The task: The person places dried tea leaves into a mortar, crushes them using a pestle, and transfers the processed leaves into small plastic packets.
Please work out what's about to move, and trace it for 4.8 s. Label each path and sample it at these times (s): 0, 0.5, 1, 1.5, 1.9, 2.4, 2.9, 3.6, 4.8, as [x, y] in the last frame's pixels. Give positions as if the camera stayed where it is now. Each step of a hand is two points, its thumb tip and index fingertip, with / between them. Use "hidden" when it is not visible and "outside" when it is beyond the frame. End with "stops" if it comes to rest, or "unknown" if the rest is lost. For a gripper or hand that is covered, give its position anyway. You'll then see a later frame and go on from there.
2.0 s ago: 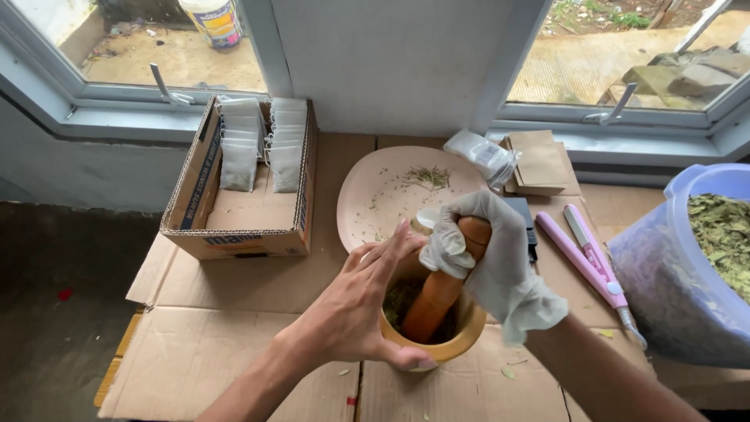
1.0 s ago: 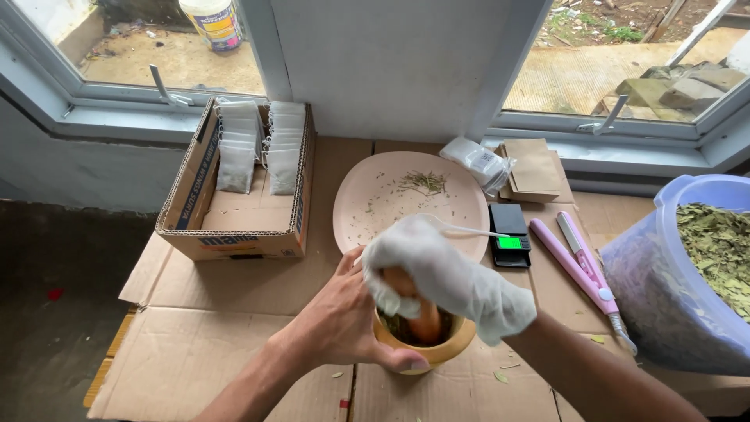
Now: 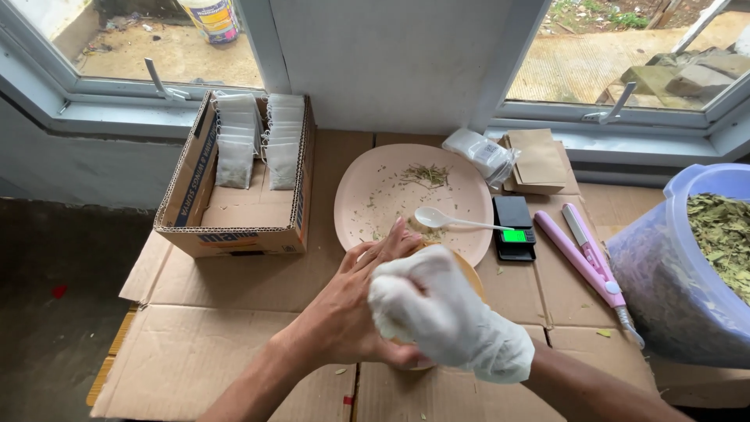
wooden pestle: [425, 289] [421, 295] [431, 293] [440, 291] [429, 266] [419, 271] [444, 279] [427, 285] [442, 280]
left hand: [424, 365]/[412, 231] [430, 364]/[419, 234] [431, 366]/[425, 249] [429, 369]/[400, 220] [428, 365]/[404, 220] [429, 365]/[411, 223] [429, 367]/[400, 218] stops
right hand: [388, 297]/[392, 335] [394, 245]/[402, 280] [389, 273]/[388, 299] [416, 240]/[431, 289] [448, 188]/[449, 233] [436, 188]/[438, 242] [419, 227]/[439, 281] [412, 251]/[415, 288] [438, 200]/[458, 245]

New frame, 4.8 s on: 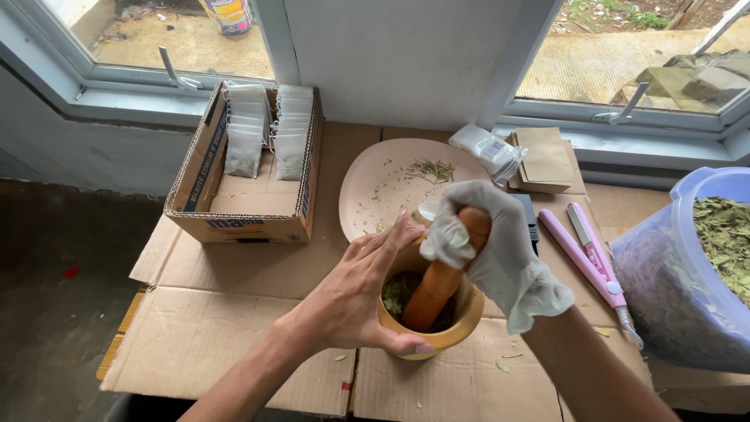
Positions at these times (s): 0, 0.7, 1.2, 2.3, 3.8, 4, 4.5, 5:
wooden pestle: [444, 272] [446, 280] [441, 279] [439, 264] [435, 269] [452, 274] [436, 270] [430, 259]
right hand: [443, 194]/[461, 238] [430, 241]/[435, 285] [459, 245]/[444, 287] [462, 185]/[464, 232] [461, 201]/[454, 248] [452, 209]/[451, 258] [445, 186]/[437, 228] [445, 212]/[428, 254]

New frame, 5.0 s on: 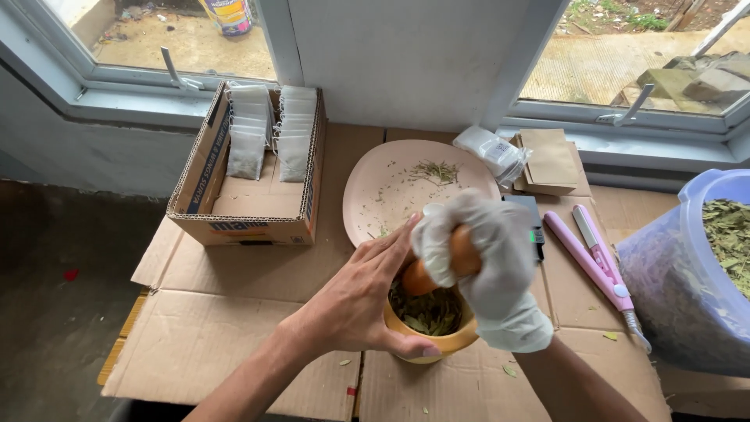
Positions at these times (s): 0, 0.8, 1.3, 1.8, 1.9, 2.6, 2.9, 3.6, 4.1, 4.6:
wooden pestle: [441, 263] [437, 282] [449, 272] [441, 279] [440, 280] [428, 290] [422, 278] [436, 277] [468, 256] [442, 287]
left hand: [435, 356]/[422, 219] [438, 355]/[430, 227] [434, 357]/[421, 217] [421, 321]/[425, 230] [427, 335]/[420, 222] [433, 352]/[433, 246] [435, 355]/[432, 230] [434, 357]/[434, 246] [434, 357]/[426, 227] [439, 352]/[433, 241]
right hand: [456, 214]/[439, 257] [415, 229]/[415, 273] [476, 190]/[471, 245] [362, 307]/[378, 329] [374, 327]/[378, 337] [396, 237]/[408, 274] [438, 239]/[420, 261] [403, 176]/[403, 260] [565, 161]/[509, 236] [402, 228]/[421, 278]

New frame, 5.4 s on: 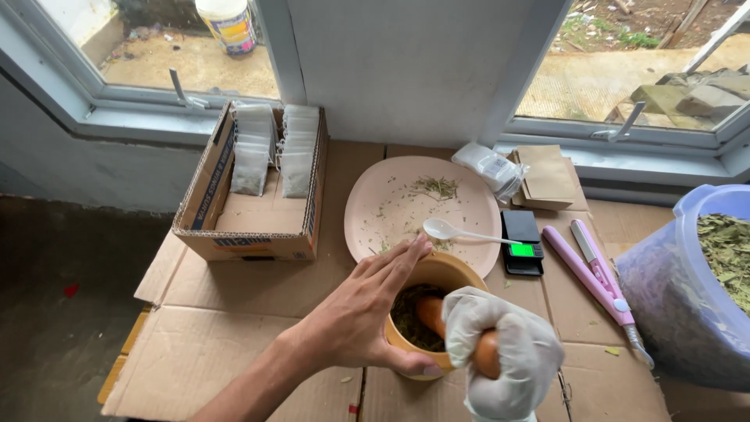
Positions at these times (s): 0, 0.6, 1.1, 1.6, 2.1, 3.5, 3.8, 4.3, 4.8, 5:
wooden pestle: [457, 332] [457, 293] [464, 289] [426, 306] [458, 288] [446, 306] [473, 315] [449, 282] [452, 295] [447, 309]
left hand: [434, 375]/[426, 240] [436, 372]/[427, 239] [438, 375]/[430, 241] [439, 374]/[439, 255] [438, 375]/[428, 240] [442, 373]/[441, 264] [442, 375]/[433, 234] [445, 375]/[436, 236] [444, 372]/[443, 248] [444, 375]/[439, 245]
right hand: [507, 316]/[467, 354] [501, 236]/[484, 302] [489, 197]/[491, 257] [412, 279]/[414, 311] [513, 193]/[486, 259] [404, 238]/[421, 295] [473, 283]/[450, 324] [481, 210]/[474, 272] [424, 241]/[433, 285] [426, 270]/[431, 307]

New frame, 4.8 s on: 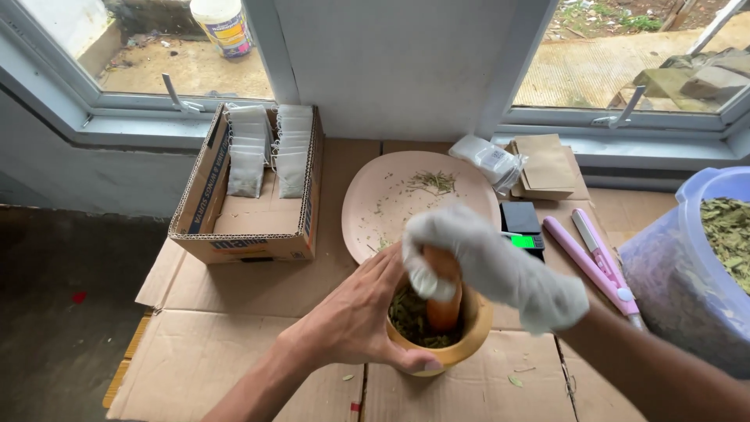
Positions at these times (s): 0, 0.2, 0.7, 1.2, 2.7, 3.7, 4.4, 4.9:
wooden pestle: [442, 290] [438, 305] [465, 268] [443, 284] [447, 288] [460, 266] [412, 321] [441, 296]
left hand: [438, 368]/[435, 243] [438, 371]/[431, 239] [437, 370]/[425, 234] [437, 368]/[422, 230] [435, 370]/[417, 227] [433, 371]/[417, 228] [437, 366]/[426, 240] [431, 371]/[422, 225]
right hand: [412, 236]/[423, 281] [415, 266]/[422, 303] [517, 202]/[496, 249] [438, 213]/[442, 261] [448, 219]/[452, 266] [519, 197]/[501, 258] [401, 303]/[406, 328] [436, 268]/[423, 307]

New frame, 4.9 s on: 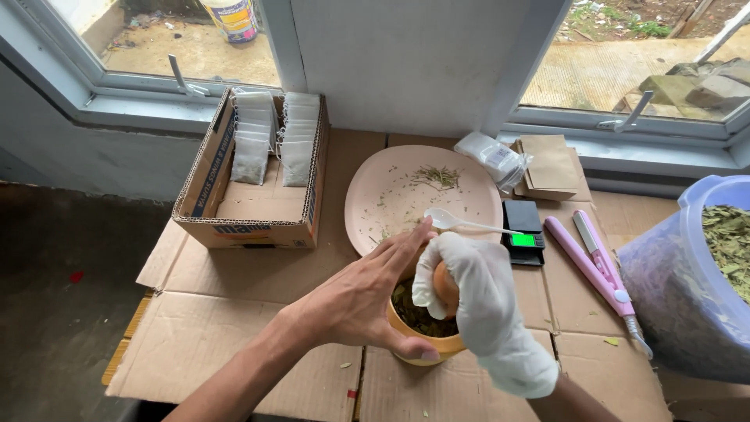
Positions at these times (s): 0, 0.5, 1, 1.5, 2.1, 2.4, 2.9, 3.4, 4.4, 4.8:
wooden pestle: [445, 287] [452, 271] [461, 294] [453, 282] [444, 269] [468, 270] [448, 272] [452, 280] [404, 287] [446, 270]
left hand: [432, 360]/[427, 217] [442, 361]/[437, 220] [436, 368]/[432, 209] [437, 365]/[429, 212] [439, 364]/[426, 211] [438, 362]/[423, 209] [439, 361]/[430, 223] [436, 362]/[422, 210] [439, 361]/[422, 288] [434, 360]/[419, 210]
right hand: [442, 259]/[426, 297] [488, 199]/[481, 246] [484, 249]/[465, 293] [453, 214]/[453, 260] [476, 198]/[471, 250] [513, 224]/[487, 270] [434, 195]/[446, 237] [445, 210]/[449, 255] [385, 264]/[414, 294] [445, 238]/[441, 278]

